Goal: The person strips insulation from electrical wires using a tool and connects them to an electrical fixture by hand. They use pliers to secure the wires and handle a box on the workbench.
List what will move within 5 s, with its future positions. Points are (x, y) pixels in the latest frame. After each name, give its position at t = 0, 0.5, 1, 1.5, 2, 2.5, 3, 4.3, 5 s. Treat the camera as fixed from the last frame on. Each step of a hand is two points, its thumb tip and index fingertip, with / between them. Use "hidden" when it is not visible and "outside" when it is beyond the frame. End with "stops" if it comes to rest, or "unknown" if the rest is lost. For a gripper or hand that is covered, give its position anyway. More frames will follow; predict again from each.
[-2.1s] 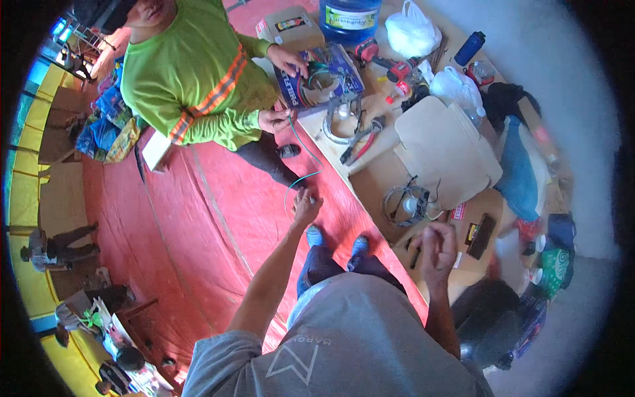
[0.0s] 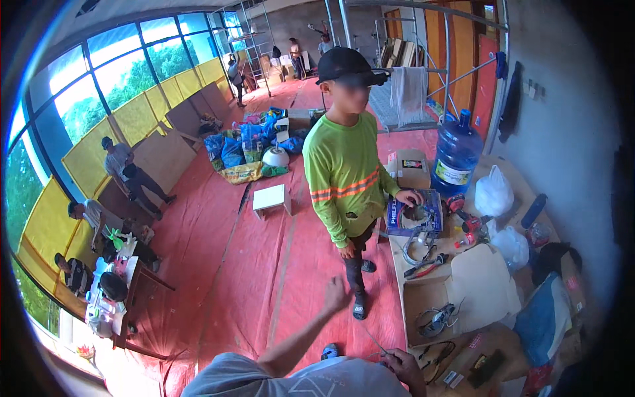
green electrical wire: (369, 335) (359, 347) (317, 308) (350, 345) (315, 327) (329, 319) (362, 342) (368, 333) (365, 331)
left hand: (353, 284)/(341, 273) (345, 340)/(349, 336) (260, 260)/(262, 262) (350, 349)/(355, 345) (281, 290)/(280, 290) (259, 266)/(260, 266) (358, 339)/(363, 340) (342, 331)/(348, 331) (390, 350)/(398, 347)
right hand: (388, 355)/(385, 354) (372, 357)/(372, 354) (384, 367)/(384, 366) (358, 348)/(362, 346) (363, 370)/(364, 370) (398, 380)/(395, 375) (361, 345)/(365, 347) (394, 345)/(391, 340) (412, 346)/(407, 344)

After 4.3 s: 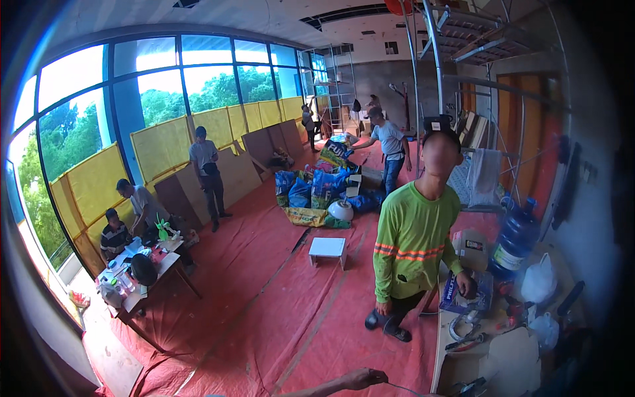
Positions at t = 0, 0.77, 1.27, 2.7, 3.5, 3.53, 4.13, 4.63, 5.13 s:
green electrical wire: (402, 388) (400, 387) (398, 386) (420, 384) (415, 394) (415, 394) outside outside (441, 393)
left hand: (384, 381)/(388, 382) outside (365, 226)/(364, 217) (418, 384)/(419, 385) outside/(419, 393) outside/(419, 394) outside outside (430, 394)/(438, 389)
right hand: outside outside outside (426, 384)/(424, 387) (430, 390)/(426, 393) (431, 389)/(426, 393) outside outside outside

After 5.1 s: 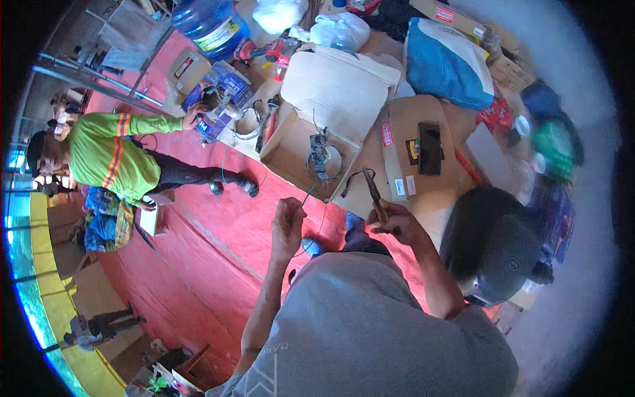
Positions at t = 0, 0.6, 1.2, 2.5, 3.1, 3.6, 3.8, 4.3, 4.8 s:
green electrical wire: (308, 196) (302, 191) (278, 235) (205, 248) (209, 221) (203, 226) (199, 197) (219, 206) (225, 220)
yellow-handled long-nose pliers: (376, 198) (323, 205) (265, 239) (209, 257) (201, 232) (187, 217) (181, 214) (197, 248) (206, 254)
red-handled combination pliers: (268, 123) (268, 123) (268, 123) (268, 123) (268, 123) (268, 123) (268, 123) (272, 124) (296, 111)
left hand: (300, 210)/(299, 197) (295, 205)/(297, 194) (268, 230)/(276, 230) (206, 258)/(205, 251) (209, 233)/(211, 227) (211, 222)/(226, 211) (204, 220)/(221, 214) (217, 245)/(230, 243) (223, 248)/(237, 246)
right hand: (382, 213)/(377, 211) (336, 226)/(334, 219) (291, 237)/(281, 244) (231, 259)/(236, 251) (227, 238)/(228, 227) (213, 231)/(219, 221) (213, 220)/(218, 210) (265, 131)/(271, 109) (285, 109)/(287, 108)

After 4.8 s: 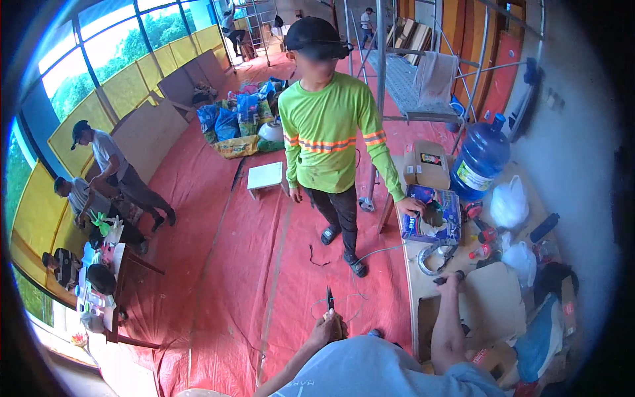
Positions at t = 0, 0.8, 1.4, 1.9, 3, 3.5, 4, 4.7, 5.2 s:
green electrical wire: (357, 296) (356, 299) (368, 262) (354, 261) (344, 295) (345, 286) (363, 274) (330, 294) (345, 302)
yellow-handled long-nose pliers: (330, 306) (326, 313) (358, 302) (356, 307) (359, 310) (352, 300) (363, 307) (345, 306) (352, 315)
red-handled combination pliers: (449, 278) (436, 300) (383, 308) (375, 300) (377, 301) (389, 303) (377, 300) (394, 309) (405, 340)
left hand: (332, 308)/(340, 317) (326, 308)/(333, 319) (364, 310)/(365, 312) (361, 314)/(365, 314) (369, 321)/(367, 321) (354, 310)/(352, 309) (370, 318)/(368, 318) (340, 315)/(337, 310) (354, 330)/(351, 324)
right hand: (444, 268)/(445, 268) (431, 304)/(431, 297) (382, 328)/(386, 311) (379, 316)/(383, 311) (384, 317)/(384, 309) (381, 321)/(384, 309) (382, 314)/(384, 309) (386, 323)/(387, 319) (395, 352)/(405, 352)

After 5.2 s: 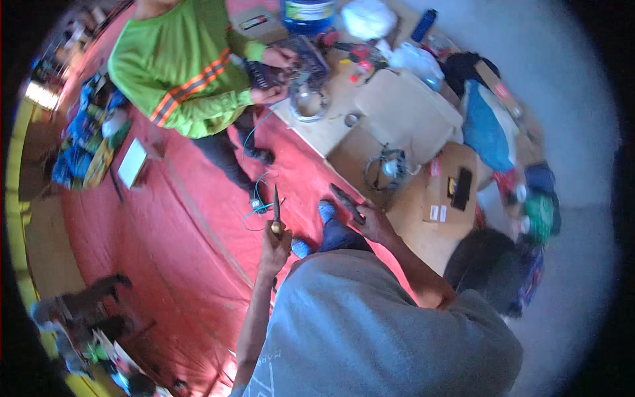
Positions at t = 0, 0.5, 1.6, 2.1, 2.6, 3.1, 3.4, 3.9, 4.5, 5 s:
green electrical wire: (260, 208) (318, 199) (377, 193) (385, 193) (362, 185) (407, 196) (405, 180) (410, 163) (411, 169) (413, 170)
yellow-handled long-nose pliers: (277, 216) (330, 212) (359, 209) (345, 161) (367, 162) stops
red-handled combination pliers: (348, 203) (424, 222) (469, 198) stops
left hand: (292, 229)/(284, 225) (340, 229)/(332, 224) (358, 221)/(358, 213) (352, 168)/(345, 154) (396, 190)/(396, 186) (401, 200)/(403, 198) (402, 187)/(404, 184) (405, 166)/(406, 161) (413, 176)/(413, 170) (409, 174)/(407, 170)
right hand: (351, 219)/(361, 213) (411, 228)/(424, 218) (397, 198)/(395, 199) (406, 199)/(404, 196) (407, 182)/(402, 181) (418, 191)/(417, 190) (431, 177)/(426, 174) (420, 168)/(421, 157) (418, 164)/(421, 161) (424, 164)/(417, 159)

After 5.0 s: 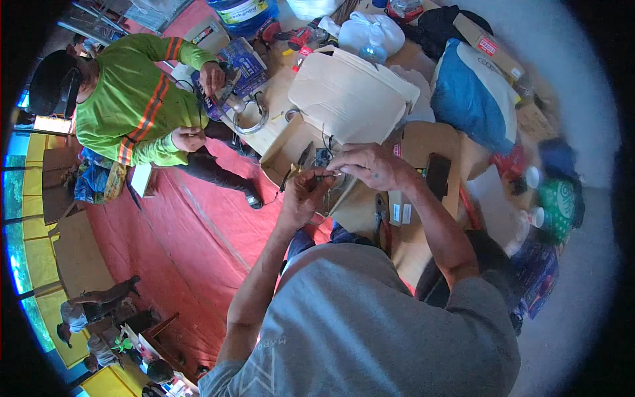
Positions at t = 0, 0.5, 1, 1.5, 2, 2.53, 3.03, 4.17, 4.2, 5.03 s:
green electrical wire: (332, 175) (331, 173) (337, 172) (309, 179) (323, 222) (334, 221) (327, 191) (302, 174) (301, 174) (258, 200)
red-handled combination pliers: (382, 219) (382, 219) (382, 219) (382, 219) (382, 219) (382, 219) hidden (380, 224) (379, 221) (305, 215)
left hand: (330, 179)/(331, 174) (329, 176)/(331, 171) (332, 176)/(333, 170) (312, 181)/(314, 176) (319, 227)/(322, 221) (328, 227)/(333, 222) (315, 198)/(321, 189) (297, 183)/(301, 175) (297, 184)/(301, 176) (290, 206)/(294, 200)
right hand: (343, 167)/(333, 162) (338, 177)/(339, 172) (344, 167)/(343, 166) (367, 172)/(367, 162) (328, 226)/(330, 219) (342, 213)/(341, 215) (367, 190)/(365, 184) (372, 246)/(374, 237) (372, 246)/(374, 236) (331, 237)/(327, 227)

